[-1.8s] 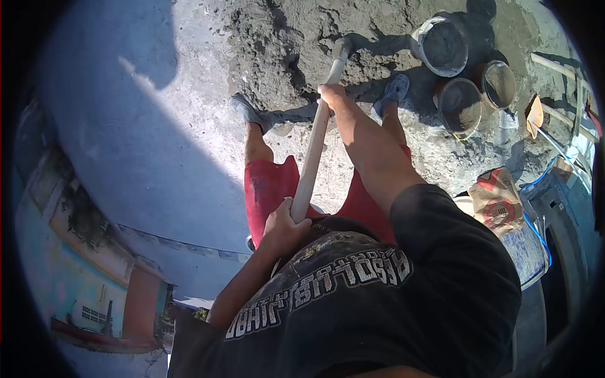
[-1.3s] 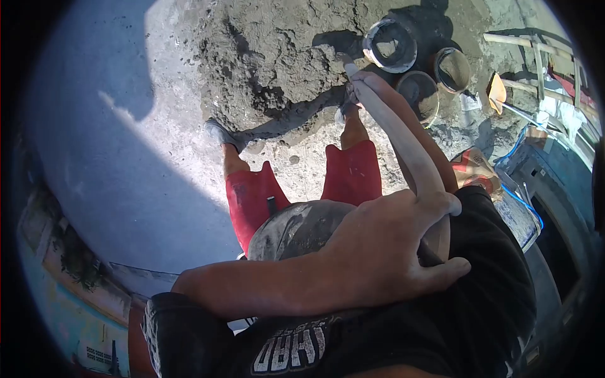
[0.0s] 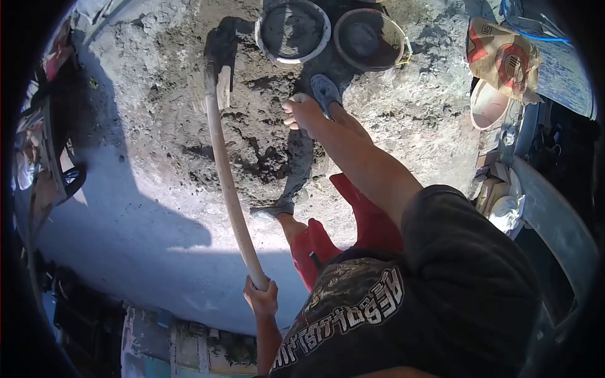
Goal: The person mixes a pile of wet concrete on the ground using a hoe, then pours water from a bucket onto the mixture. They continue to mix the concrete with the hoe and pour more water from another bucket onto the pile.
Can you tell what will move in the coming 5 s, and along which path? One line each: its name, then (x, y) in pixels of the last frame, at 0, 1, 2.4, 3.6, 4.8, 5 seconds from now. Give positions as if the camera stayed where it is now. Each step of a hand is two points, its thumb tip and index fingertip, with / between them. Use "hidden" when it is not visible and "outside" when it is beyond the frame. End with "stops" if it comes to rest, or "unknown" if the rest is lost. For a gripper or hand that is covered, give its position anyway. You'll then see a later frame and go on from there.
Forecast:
hoe with wooden handle: (221, 156) (236, 174) (295, 236) (370, 169) (311, 216) (316, 236)
left hand: (272, 282)/(266, 281) (294, 243)/(283, 239) (347, 278)/(341, 264) (346, 243)/(343, 236) (341, 286)/(333, 278) (339, 302)/(328, 288)
right hand: (286, 104)/(290, 105) (242, 145)/(252, 140) (268, 215)/(269, 211) (371, 138)/(373, 134) (294, 177)/(298, 169) (296, 195)/(296, 189)

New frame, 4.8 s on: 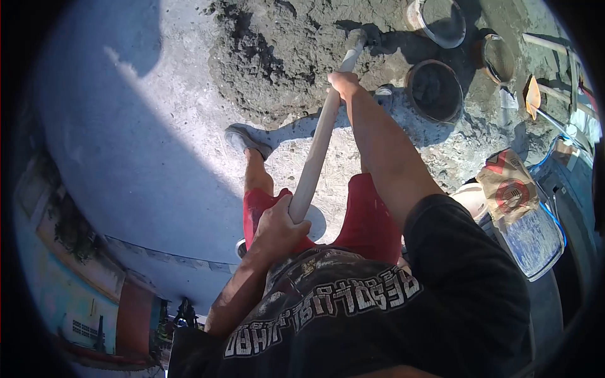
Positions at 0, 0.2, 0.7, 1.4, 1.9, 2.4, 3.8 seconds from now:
hoe with wooden handle: (328, 115) (326, 134) (483, 215) (398, 146) (392, 137) (406, 154) (397, 144)
left hand: (307, 223)/(294, 206) (329, 240)/(312, 207) outside/(496, 346) (291, 174)/(290, 166) (296, 168)/(297, 161) (308, 211)/(308, 201) (449, 311)/(449, 257)
right hand: (330, 77)/(336, 78) (319, 89)/(320, 87) (449, 118)/(443, 119) (421, 131)/(427, 133) (419, 119)/(423, 122) (422, 133)/(425, 130) (356, 88)/(356, 90)

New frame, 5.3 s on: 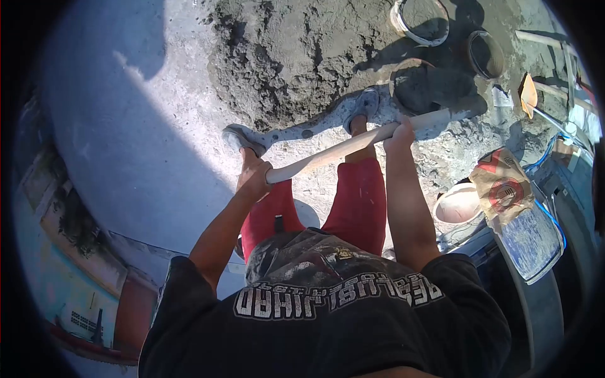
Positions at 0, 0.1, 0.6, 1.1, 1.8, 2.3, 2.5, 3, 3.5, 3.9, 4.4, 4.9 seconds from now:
hoe with wooden handle: (367, 140) (374, 153) (158, 231) (77, 140) (59, 112) (108, 155) (175, 138) (272, 41) (268, 2) (251, 62) outside (240, 53)
left hand: (270, 185)/(272, 175) (270, 212)/(272, 198) (129, 269)/(124, 261) (32, 180)/(31, 174) unknown
right hand: (398, 117)/(398, 117) (403, 128)/(401, 127) (213, 147)/(223, 141) (142, 86)/(155, 87) (100, 116)/(104, 112) (135, 166)/(138, 163) (198, 154)/(203, 149) (278, 68)/(273, 67) outside (254, 91)/(245, 93) outside (236, 81)/(230, 80)

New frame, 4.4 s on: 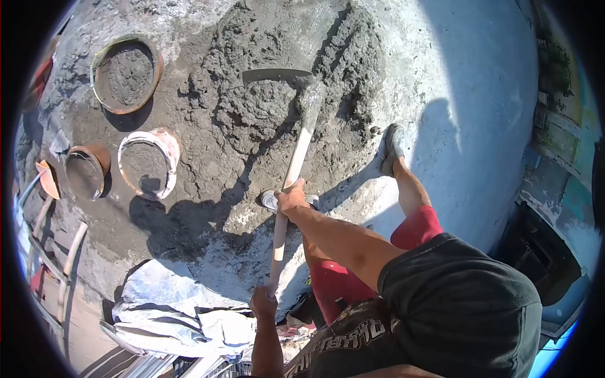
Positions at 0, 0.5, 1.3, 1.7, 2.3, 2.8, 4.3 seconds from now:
hoe with wooden handle: (297, 163) (354, 85) (352, 145) (307, 165) (314, 191) (267, 224) (295, 119)
left hand: (272, 290)/(269, 289) (312, 157)/(311, 149) (290, 226)/(288, 224) (239, 233)/(240, 226) (231, 253)/(232, 251) (212, 303)/(211, 301) (384, 235)/(378, 233)
right hand: (280, 190)/(297, 181) (361, 51)/(367, 56) (354, 121)/(360, 121) (319, 140)/(336, 146) (321, 173)/(323, 175) (269, 214)/(276, 212) (301, 138)/(307, 120)

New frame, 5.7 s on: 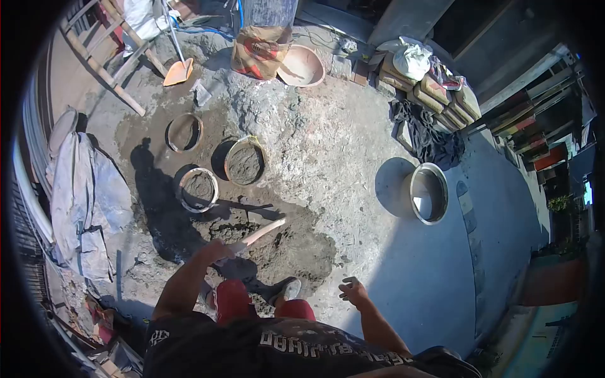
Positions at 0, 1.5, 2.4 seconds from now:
hoe with wooden handle: (262, 232) (278, 177) (278, 177)
left hand: (235, 258)/(228, 255) (288, 132)/(286, 138) (201, 131)/(200, 134)
right hand: (341, 286)/(345, 282) (405, 78)/(406, 80) (407, 57)/(411, 59)

